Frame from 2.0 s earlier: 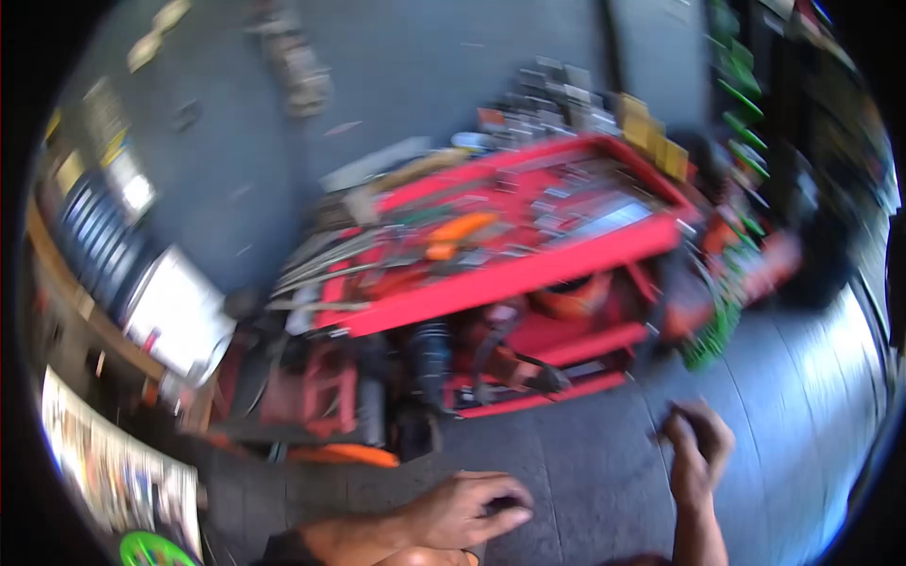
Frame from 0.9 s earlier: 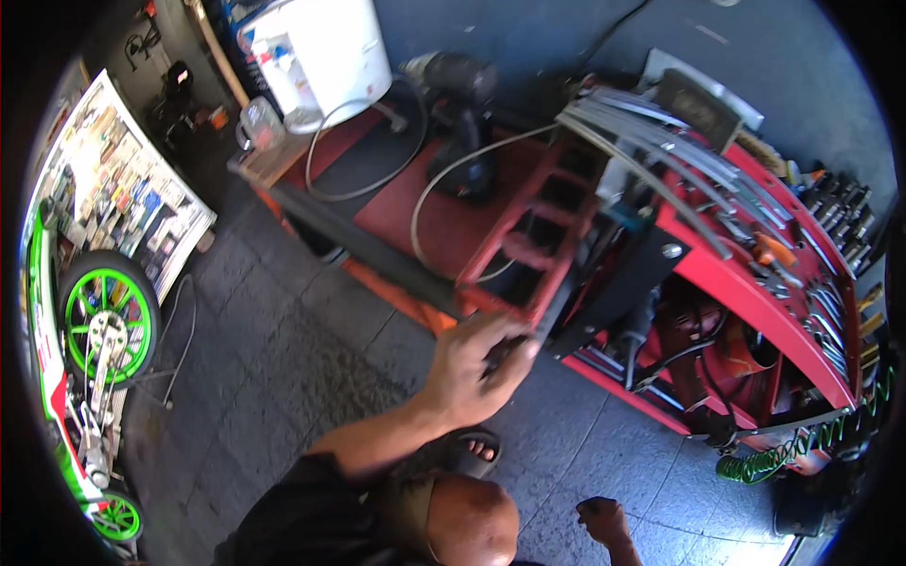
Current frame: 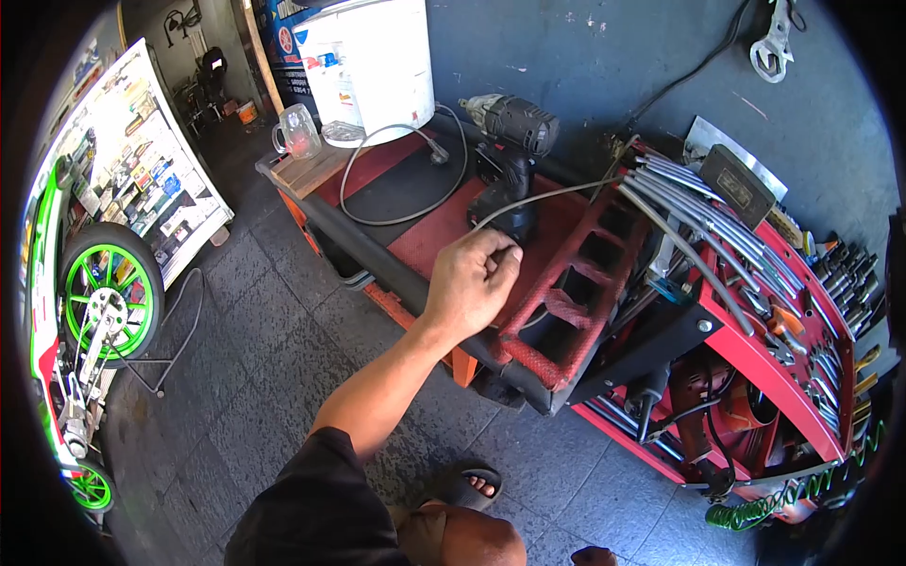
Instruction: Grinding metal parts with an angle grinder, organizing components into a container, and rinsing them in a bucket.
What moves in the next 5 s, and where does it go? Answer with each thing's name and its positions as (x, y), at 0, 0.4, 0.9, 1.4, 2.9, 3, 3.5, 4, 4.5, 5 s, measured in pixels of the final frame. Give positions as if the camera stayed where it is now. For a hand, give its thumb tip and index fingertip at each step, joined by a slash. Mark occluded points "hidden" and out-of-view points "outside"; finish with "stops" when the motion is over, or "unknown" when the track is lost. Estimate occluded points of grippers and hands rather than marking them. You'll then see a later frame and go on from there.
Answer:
blue angle grinder: (646, 392) (646, 392) (646, 392) (653, 359) (659, 527) (640, 517) (604, 479) (535, 459) (390, 383) (323, 361)
beige power strip with cord: (736, 184) (736, 184) (741, 193) (546, 468) (520, 489) stops
left hand: (514, 251)/(510, 253) (513, 231)/(493, 210) (730, 212)/(736, 165) (560, 503)/(594, 442) (583, 544)/(604, 527) (615, 546)/(640, 513) (639, 538)/(648, 481) (601, 542)/(642, 457) (348, 409)/(430, 387) (302, 358)/(333, 354)
right hand: (570, 558)/(572, 556) (574, 560)/(575, 558) (572, 543)/(575, 541) (678, 371)/(675, 384) outside/(683, 539) outside/(672, 539) (588, 548)/(666, 506) (577, 561)/(614, 532) outside outside

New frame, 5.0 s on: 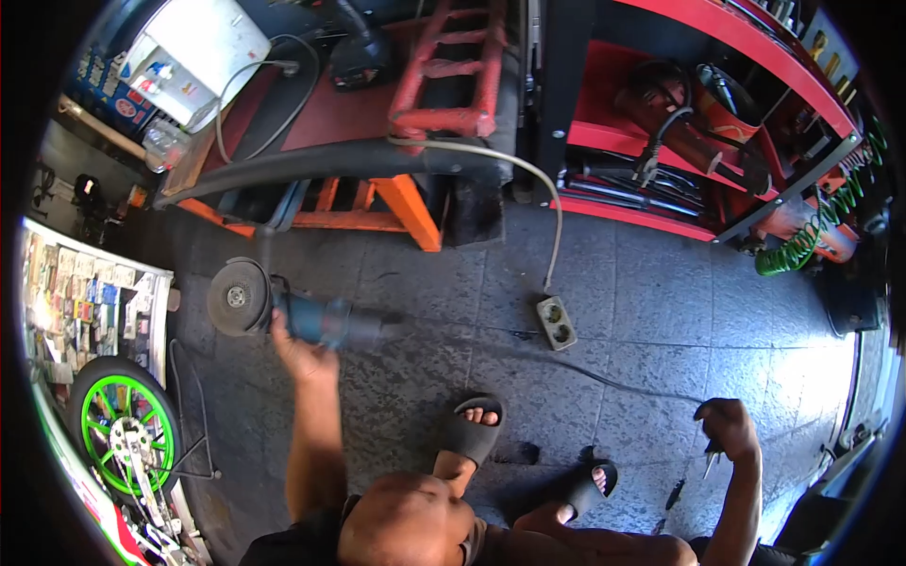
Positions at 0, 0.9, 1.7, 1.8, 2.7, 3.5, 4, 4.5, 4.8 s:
blue angle grinder: (294, 313) (331, 371) (356, 339) stops
thin metal rod: (709, 464) hidden hidden hidden hidden hidden hidden hidden (645, 366)
left hand: (263, 313)/(291, 293) (318, 386)/(338, 386) (351, 345)/(348, 356) (343, 362)/(340, 369) (471, 458)/(478, 436) (470, 448)/(477, 421) (478, 440)/(486, 415) (471, 443)/(478, 423) (467, 439)/(473, 414)
right hand: (703, 413)/(696, 421) (804, 404)/(798, 412) (632, 365)/(641, 370) (609, 348)/(617, 354) (583, 340)/(591, 350) (586, 341)/(596, 351) (588, 337)/(593, 336) (585, 337)/(589, 332) (583, 336)/(587, 332)

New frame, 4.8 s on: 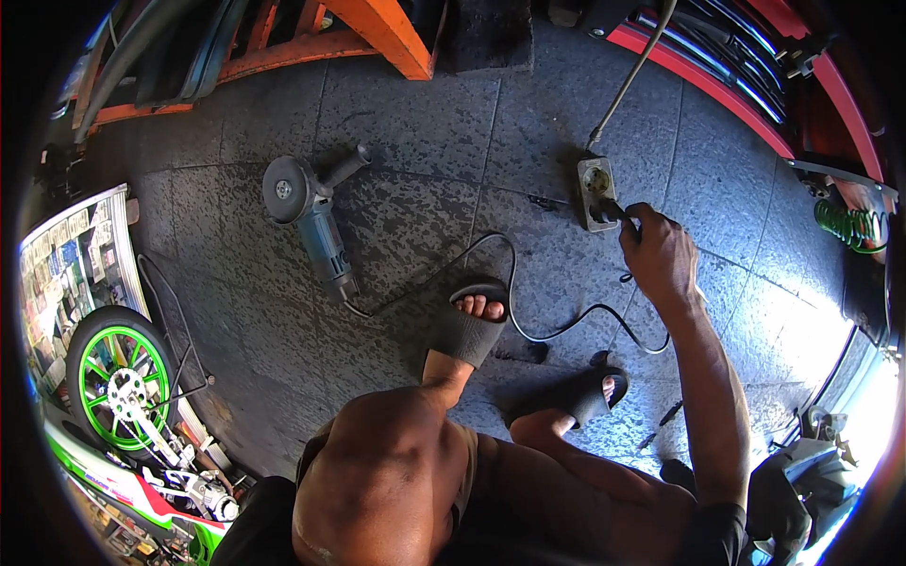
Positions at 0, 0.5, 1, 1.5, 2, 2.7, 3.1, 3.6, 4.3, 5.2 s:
blue angle grinder: (313, 222) (313, 222) (313, 222) (313, 222) (301, 223) (737, 322) (737, 349) (731, 356) (729, 355) hidden
thin metal rod: (698, 291) (699, 282) (696, 273) (689, 267) (702, 316) (711, 372) (700, 375) (687, 375) (684, 379) (682, 395)
left hand: (476, 444)/(488, 401) (477, 444)/(468, 399) (466, 450)/(442, 404) (416, 458)/(399, 434) (351, 245)/(317, 244) (659, 305)/(681, 257) (687, 327)/(709, 300) (650, 294)/(685, 274) (643, 280)/(671, 270) unknown
right hand: (630, 224)/(633, 219) (625, 223)/(634, 220) (617, 218)/(625, 225) (620, 219)/(621, 223) (612, 256)/(623, 248) (732, 373)/(703, 346) (697, 373)/(691, 361) (680, 371)/(680, 373) (674, 376)/(683, 373) (675, 407)/(679, 401)

